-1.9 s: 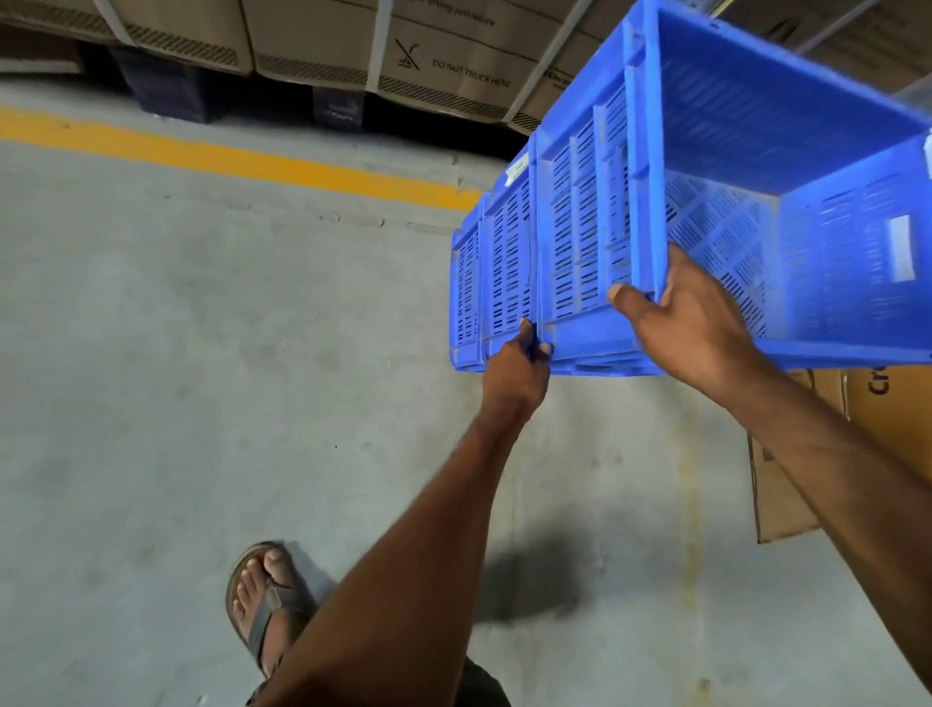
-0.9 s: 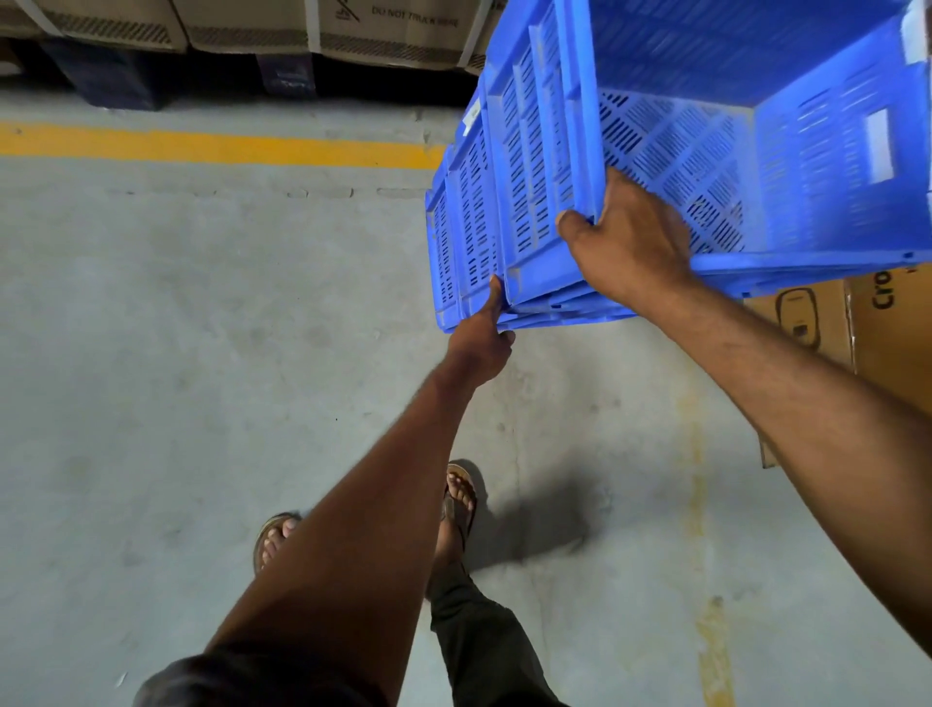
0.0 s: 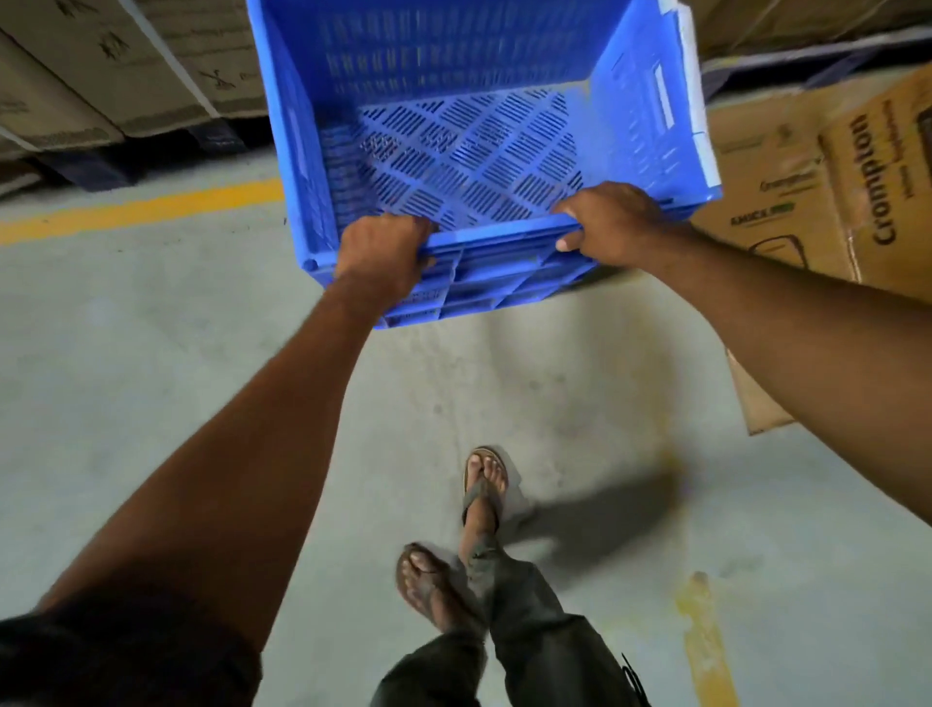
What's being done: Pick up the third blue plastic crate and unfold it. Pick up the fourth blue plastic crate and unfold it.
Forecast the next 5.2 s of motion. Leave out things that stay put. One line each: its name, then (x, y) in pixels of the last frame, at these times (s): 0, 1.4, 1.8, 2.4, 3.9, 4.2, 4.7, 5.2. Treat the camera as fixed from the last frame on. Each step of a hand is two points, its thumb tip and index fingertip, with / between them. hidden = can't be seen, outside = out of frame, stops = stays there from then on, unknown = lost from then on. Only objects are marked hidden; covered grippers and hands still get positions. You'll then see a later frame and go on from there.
left hand: (433, 261)/(422, 241) (499, 339)/(478, 265) outside unknown
right hand: (557, 248)/(564, 225) (709, 275)/(684, 243) outside unknown

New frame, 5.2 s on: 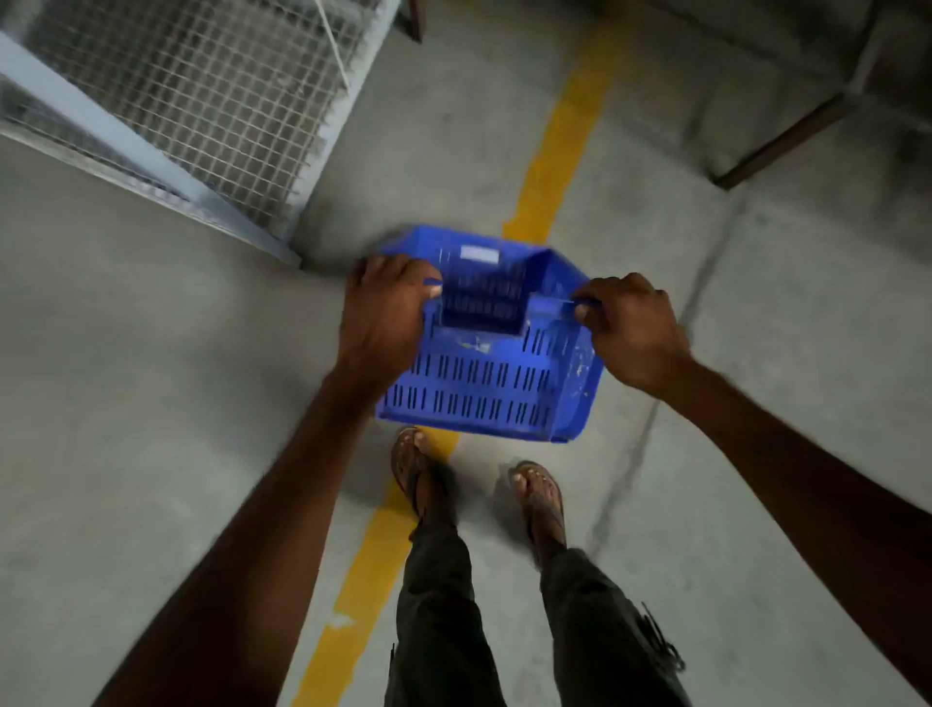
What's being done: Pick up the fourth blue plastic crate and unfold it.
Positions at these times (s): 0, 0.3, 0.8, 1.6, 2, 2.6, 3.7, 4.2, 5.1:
blue plastic crate with solid base: (488, 332) (373, 645) hidden hidden hidden hidden hidden hidden hidden
left hand: (428, 290)/(430, 290) (175, 614)/(192, 575) unknown
right hand: (587, 309)/(575, 304) (623, 580)/(569, 484) unknown

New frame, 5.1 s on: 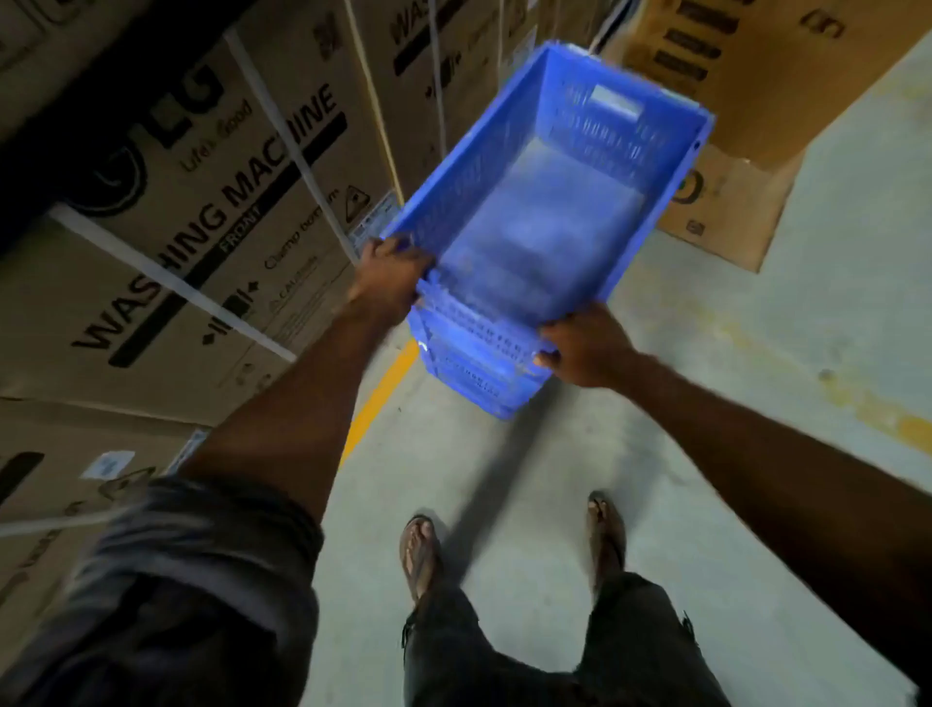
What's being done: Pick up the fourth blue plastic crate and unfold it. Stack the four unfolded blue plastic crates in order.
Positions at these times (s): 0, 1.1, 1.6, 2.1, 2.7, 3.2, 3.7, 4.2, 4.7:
blue plastic crate with solid base: (542, 211) (501, 273) (497, 291) (503, 272) (513, 250) (539, 265) (509, 274) stops
right hand: (546, 362)/(566, 354) (549, 359)/(554, 340) (541, 363)/(550, 347) (543, 363)/(554, 350) (591, 350)/(590, 316) (595, 358)/(583, 329) (511, 397)/(523, 382) (537, 398)/(529, 377) (536, 384)/(536, 375)

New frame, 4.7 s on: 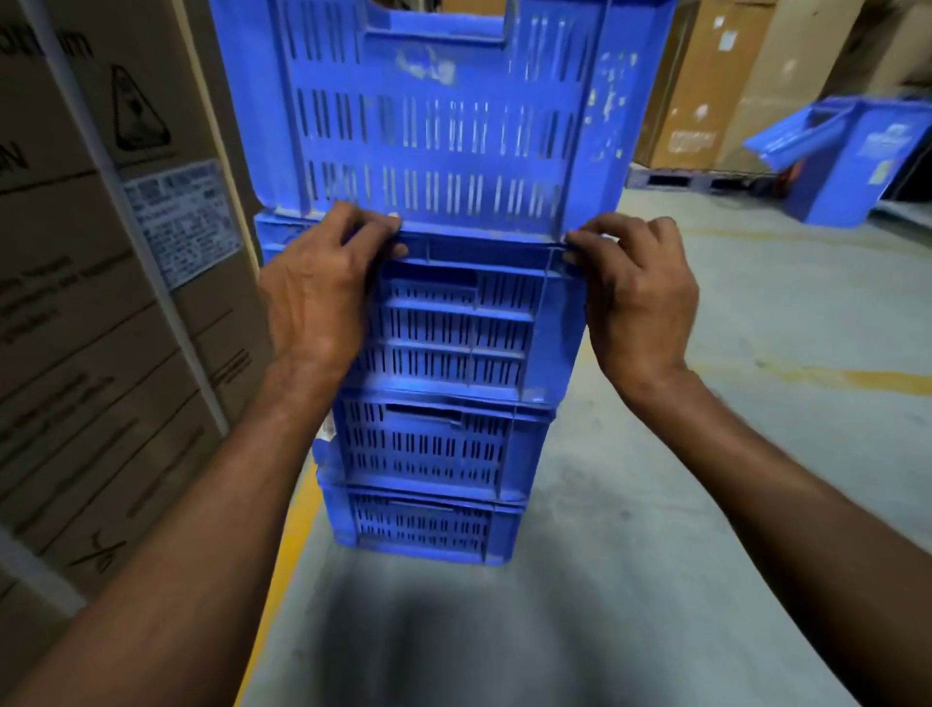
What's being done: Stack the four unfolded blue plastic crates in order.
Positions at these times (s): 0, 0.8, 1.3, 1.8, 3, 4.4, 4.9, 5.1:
left hand: (381, 238)/(388, 227) (397, 391)/(392, 381) (385, 392)/(381, 387) (377, 486)/(354, 469) (367, 499)/(318, 461) (710, 132)/(711, 128) (609, 204)/(589, 181) (592, 216)/(580, 209)
right hand: (598, 242)/(588, 232) (547, 430)/(569, 391) (534, 415)/(555, 395) (507, 505)/(526, 491) (506, 513)/(526, 496) (660, 174)/(623, 156) (580, 193)/(567, 178) (570, 185)/(563, 179)

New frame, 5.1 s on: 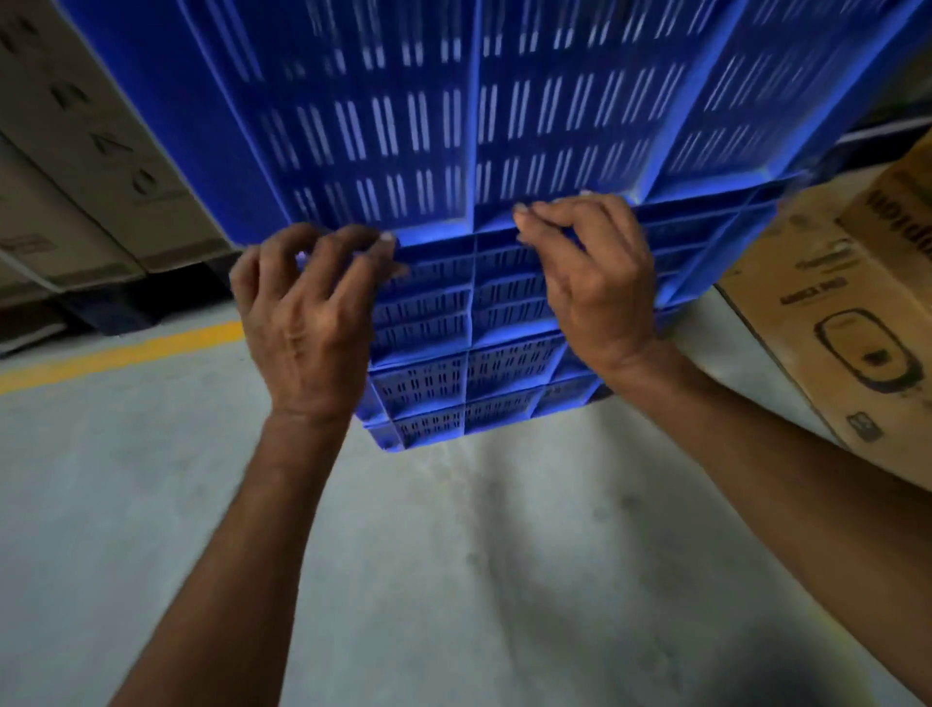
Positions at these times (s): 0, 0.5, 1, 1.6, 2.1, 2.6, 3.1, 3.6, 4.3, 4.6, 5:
left hand: (362, 251)/(371, 233) (371, 240)/(379, 230) (556, 229)/(588, 191) (486, 308)/(503, 282) (408, 355)/(413, 343) (428, 390)/(425, 373) (420, 413)/(427, 398) (475, 415)/(473, 403) (489, 391)/(500, 376) (529, 389)/(517, 386) (543, 388)/(549, 380)
right hand: (546, 214)/(538, 198) (560, 211)/(547, 193) (707, 197)/(708, 181) (630, 296)/(625, 276) (532, 330)/(526, 318) (532, 374)/(518, 359) (509, 386)/(503, 383) (580, 384)/(580, 370) (605, 366)/(602, 370) (603, 370)/(616, 366) (620, 359)/(623, 370)

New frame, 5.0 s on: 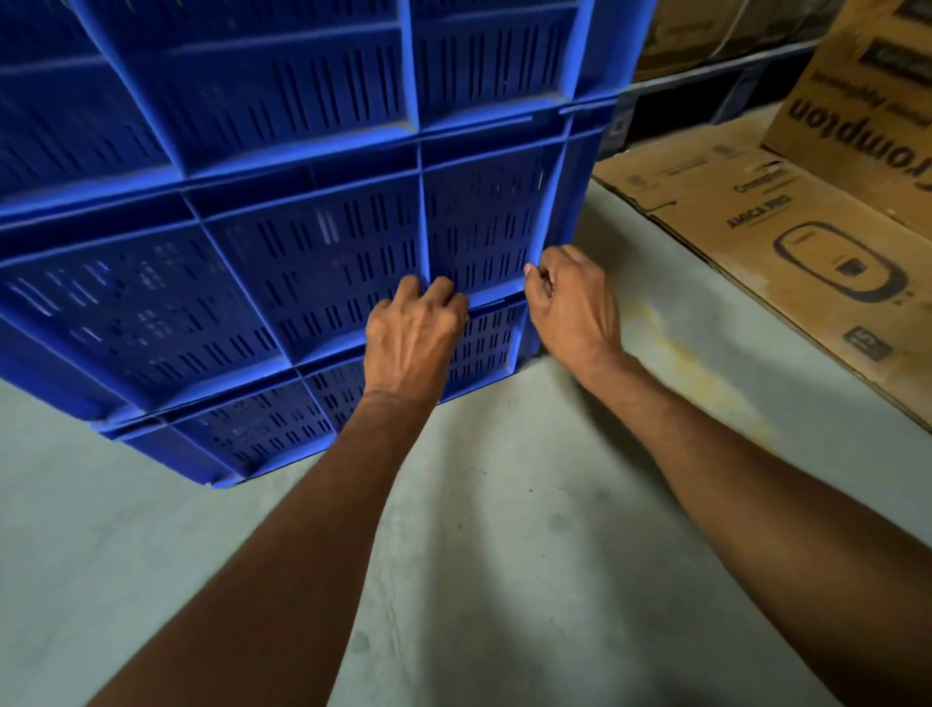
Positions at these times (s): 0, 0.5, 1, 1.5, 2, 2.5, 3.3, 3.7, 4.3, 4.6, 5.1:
left hand: (430, 334)/(437, 318) (375, 262)/(393, 242) outside outside unknown
right hand: (534, 264)/(544, 281) (518, 238)/(515, 225) (252, 146)/(269, 164) unknown

